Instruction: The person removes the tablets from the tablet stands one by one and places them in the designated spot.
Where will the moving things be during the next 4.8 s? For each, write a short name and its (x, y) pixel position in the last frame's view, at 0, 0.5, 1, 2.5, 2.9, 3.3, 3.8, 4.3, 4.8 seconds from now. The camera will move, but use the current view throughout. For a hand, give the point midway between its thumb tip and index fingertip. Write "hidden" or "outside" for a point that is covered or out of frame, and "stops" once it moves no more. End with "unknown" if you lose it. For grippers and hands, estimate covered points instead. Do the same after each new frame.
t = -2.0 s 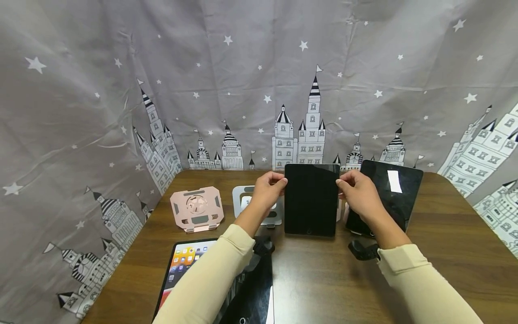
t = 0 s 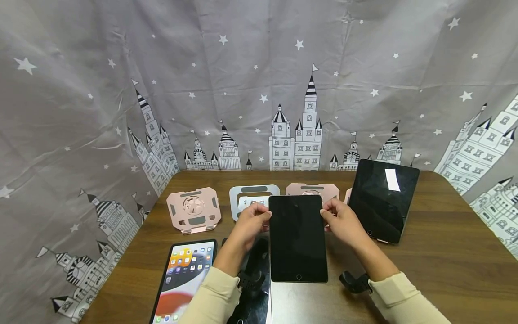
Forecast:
black tablet: (297, 238) (297, 245) (298, 257) (300, 276) stops
left hand: (271, 214) (271, 221) (271, 230) (272, 251) stops
right hand: (323, 213) (323, 220) (323, 230) (323, 251) stops

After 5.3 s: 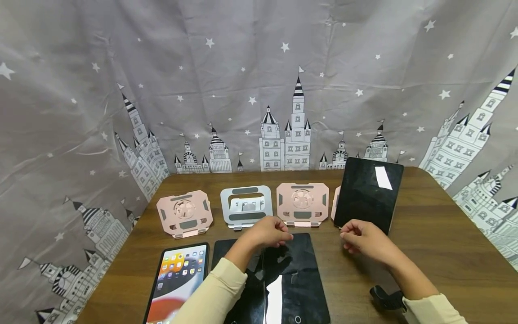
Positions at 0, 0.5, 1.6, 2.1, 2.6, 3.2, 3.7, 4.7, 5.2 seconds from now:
black tablet: (368, 196) (368, 196) (368, 198) (368, 198) (369, 198) (370, 199) (370, 200) (368, 212) (362, 226)
left hand: (290, 239) (319, 221) (346, 172) (349, 174) (349, 172) (348, 174) (347, 176) (342, 190) (335, 202)
right hand: (343, 238) (386, 220) (404, 186) (404, 184) (404, 184) (406, 188) (407, 191) (404, 198) (395, 207)

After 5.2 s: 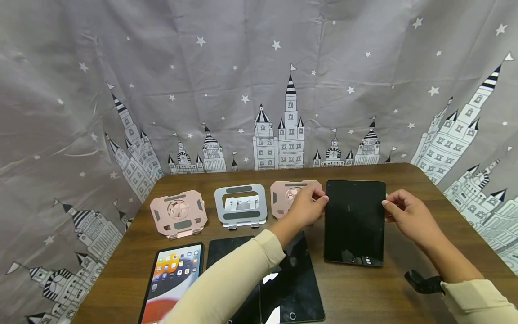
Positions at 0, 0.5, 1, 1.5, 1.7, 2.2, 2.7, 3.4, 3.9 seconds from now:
black tablet: (355, 222) (351, 239) (348, 250) (345, 259) (346, 263) (346, 268) (345, 270) (344, 274) (343, 275)
left hand: (328, 199) (321, 215) (318, 225) (314, 235) (313, 239) (312, 246) (311, 247) stops
right hand: (387, 203) (376, 216) (371, 225) (366, 234) (364, 238) (364, 244) (364, 247) (364, 252) (364, 252)

